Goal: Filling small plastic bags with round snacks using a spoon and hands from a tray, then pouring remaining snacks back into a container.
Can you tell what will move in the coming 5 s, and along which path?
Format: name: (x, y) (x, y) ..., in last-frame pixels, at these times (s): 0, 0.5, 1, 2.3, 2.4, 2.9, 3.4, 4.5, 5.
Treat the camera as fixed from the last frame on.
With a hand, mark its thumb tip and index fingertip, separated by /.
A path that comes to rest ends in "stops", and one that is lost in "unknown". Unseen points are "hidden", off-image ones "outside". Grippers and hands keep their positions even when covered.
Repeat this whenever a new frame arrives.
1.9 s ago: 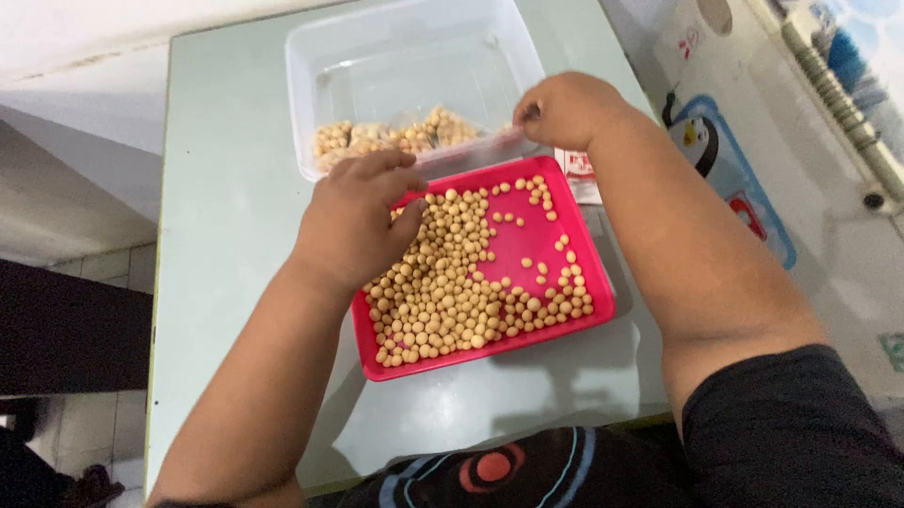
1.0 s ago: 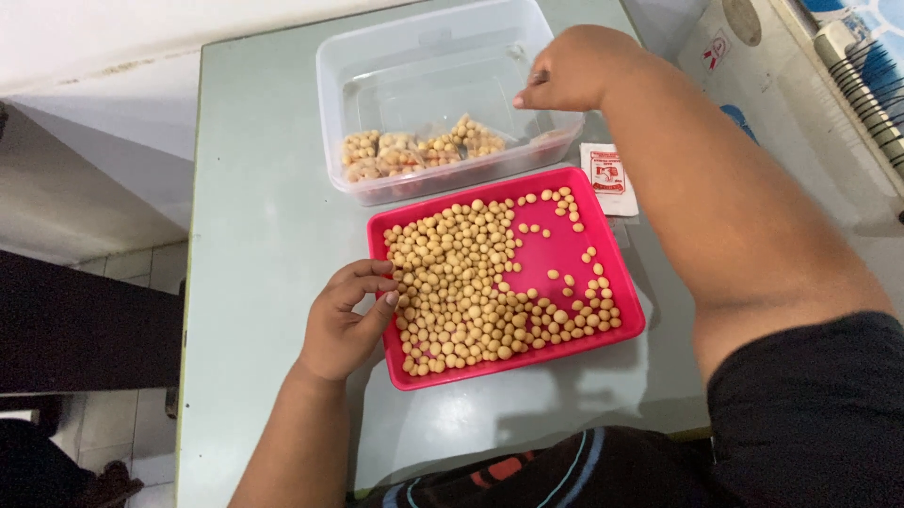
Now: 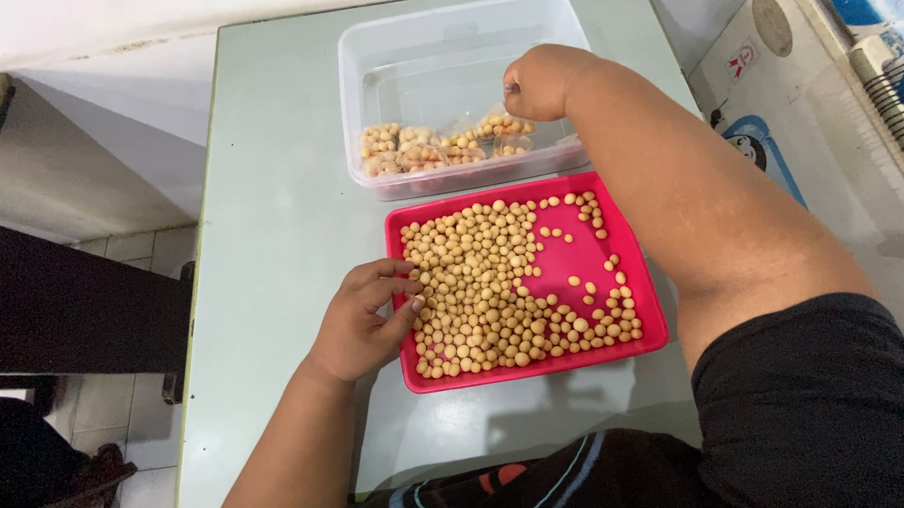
small filled snack bag with orange print: (503, 124) (491, 128) (481, 140) (493, 127) (493, 132) (484, 134) (495, 136) stops
right hand: (515, 98)/(522, 112) (485, 88)/(512, 115) (464, 130)/(504, 127) (497, 90)/(505, 101) (493, 98)/(500, 114) (490, 102)/(489, 114) (498, 100)/(496, 111) (503, 96)/(502, 114) (499, 116)/(500, 116)

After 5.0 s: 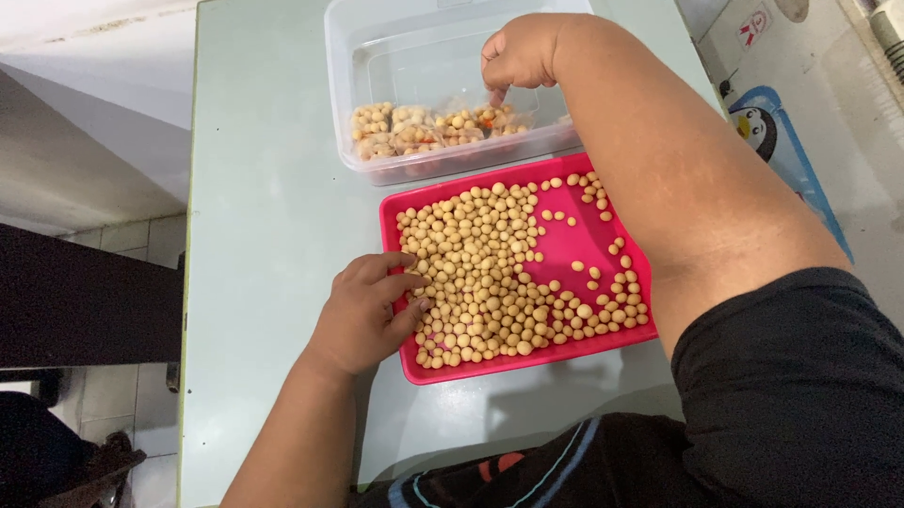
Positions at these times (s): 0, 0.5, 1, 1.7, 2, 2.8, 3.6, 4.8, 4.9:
metal spoon: hidden hidden (660, 69) hidden hidden hidden hidden (623, 55) (622, 50)
small filled snack bag with orange print: (496, 117) (485, 115) (500, 115) (519, 91) (547, 115) (509, 120) (506, 124) (501, 127) (499, 126)
right hand: (498, 94)/(500, 93) (488, 106)/(490, 107) (538, 131)/(527, 104) (535, 73)/(541, 69) (549, 104)/(560, 96) (498, 101)/(514, 97) (499, 129)/(497, 94) (507, 104)/(498, 110) (505, 107)/(499, 116)

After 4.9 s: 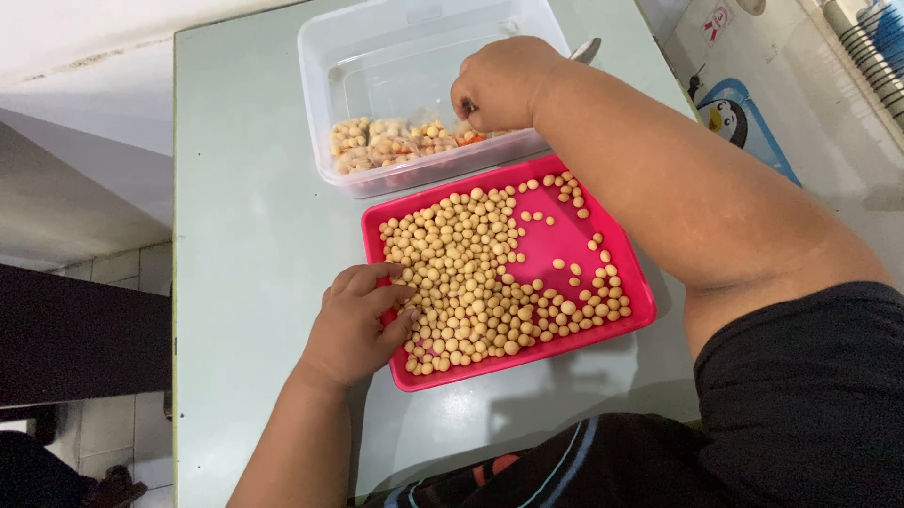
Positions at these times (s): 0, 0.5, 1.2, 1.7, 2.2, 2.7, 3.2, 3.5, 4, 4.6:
metal spoon: (583, 52) (592, 64) (827, 203) (774, 229) (745, 244) (696, 219) (644, 249) (614, 266) (560, 285) (614, 263)
small clear plastic bag with orange logo: hidden hidden (613, 156) (613, 156) (613, 156) (622, 182) (483, 304) (485, 299) (475, 284) (475, 300)
left hand: (412, 317)/(409, 293) (411, 318)/(409, 295) (404, 307)/(409, 289) (408, 306)/(411, 283) (465, 292)/(470, 271) (474, 294)/(477, 279) (499, 316)/(503, 307) (491, 314)/(487, 308) (464, 290)/(461, 284) (482, 309)/(478, 277)
right hand: (476, 113)/(471, 123) (470, 148)/(461, 113) (659, 204)/(652, 193) (649, 204)/(643, 207) (619, 233)/(611, 227) (666, 198)/(665, 214) (506, 319)/(509, 307) (503, 319)/(509, 308) (530, 278)/(524, 275) (496, 308)/(500, 302)

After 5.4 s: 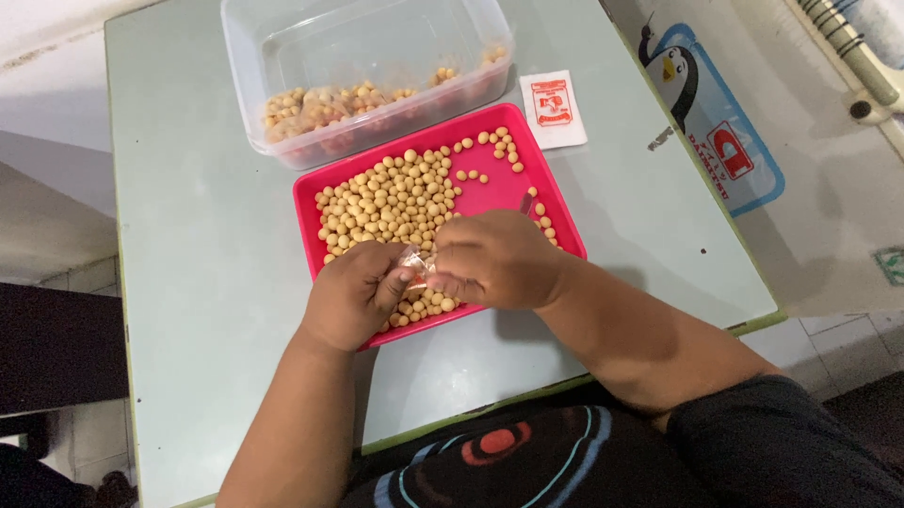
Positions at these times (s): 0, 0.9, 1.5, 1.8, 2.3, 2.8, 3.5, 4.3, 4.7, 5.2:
metal spoon: (527, 205) (525, 216) (531, 217) (520, 216) (492, 212) (470, 201) (483, 189) (480, 189) (483, 191) (489, 191)
small clear plastic bag with orange logo: (417, 267) (416, 296) (423, 286) (423, 286) (396, 254) (395, 246) (402, 252) (399, 242) (399, 247) (401, 256)
left hand: (409, 266)/(411, 248) (423, 305)/(433, 250) (414, 308)/(429, 249) (413, 300)/(425, 255) (406, 278)/(383, 227) (393, 266)/(377, 226) (399, 272)/(385, 231) (403, 261)/(387, 229) (403, 268)/(384, 229) (405, 274)/(390, 234)
right hand: (431, 278)/(442, 271) (425, 291)/(437, 290) (438, 291)/(463, 290) (439, 292)/(463, 298) (510, 159)/(499, 155) (479, 175)/(481, 160) (499, 142)/(502, 144) (489, 159)/(489, 155) (498, 141)/(500, 143) (511, 141)/(513, 140)

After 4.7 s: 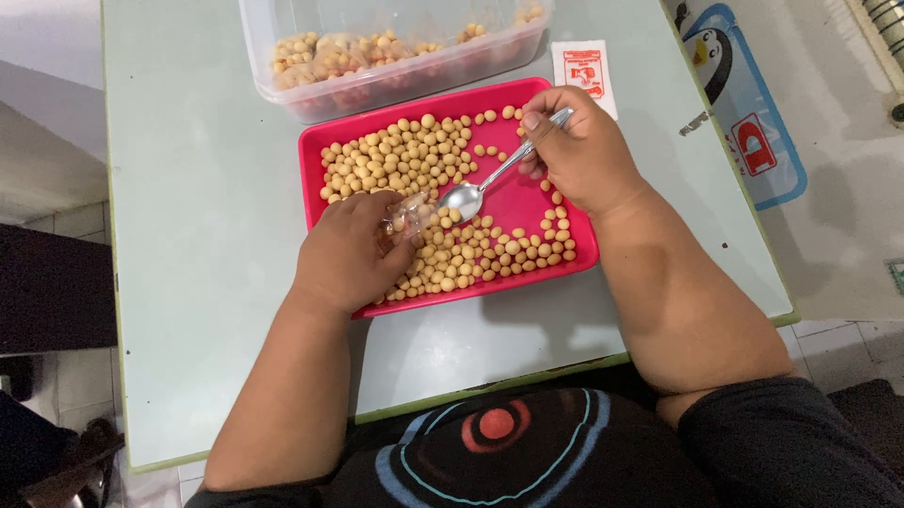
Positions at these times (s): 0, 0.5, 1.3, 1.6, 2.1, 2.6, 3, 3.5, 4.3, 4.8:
metal spoon: (503, 167) (510, 167) (497, 190) (515, 166) (518, 164) (531, 137) (492, 182) (523, 153) (515, 165) (498, 182)
small clear plastic bag with orange logo: (407, 219) (408, 228) (378, 213) (404, 241) (416, 256) (410, 236) (378, 208) (410, 235) (427, 250) (433, 234)
left hand: (410, 242)/(392, 198) (412, 248)/(399, 204) (372, 224)/(402, 194) (393, 253)/(431, 228) (409, 257)/(447, 244) (402, 258)/(430, 204) (385, 222)/(394, 186) (417, 246)/(435, 222) (422, 258)/(449, 243) (415, 273)/(451, 202)
right hand: (525, 113)/(526, 115) (540, 114)/(542, 114) (493, 159)/(493, 159) (537, 111)/(538, 112) (549, 103)/(550, 104) (609, 125)/(614, 104) (494, 151)/(491, 149) (556, 94)/(559, 94) (548, 109)/(545, 109) (551, 159)/(545, 139)

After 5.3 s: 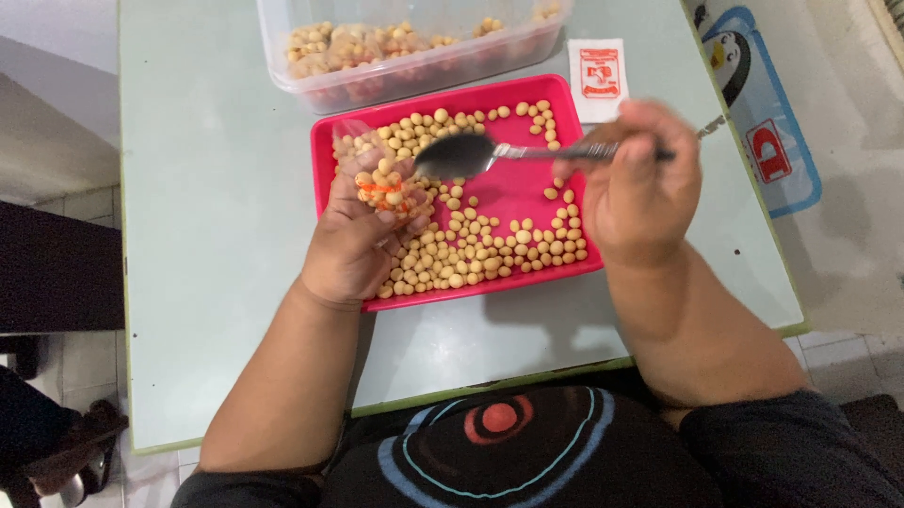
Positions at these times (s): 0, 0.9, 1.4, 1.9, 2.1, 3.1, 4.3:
metal spoon: (537, 152) (537, 126) (516, 157) (537, 143) (535, 145) (506, 183) (565, 123)
small clear plastic bag with orange logo: (379, 179) (344, 179) (386, 182) (432, 236) (434, 241) (404, 204) (425, 224)
left hand: (396, 216)/(375, 158) (370, 209)/(349, 156) (412, 210)/(408, 174) (439, 257)/(454, 237) (443, 263)/(459, 245) (425, 241)/(423, 192) (442, 261)/(447, 216)
right hand: (633, 151)/(625, 111) (572, 103)/(569, 94) (539, 103)/(535, 105) (590, 76)/(584, 75) (591, 75)/(584, 75) (526, 128)/(519, 127) (669, 101)/(659, 83)

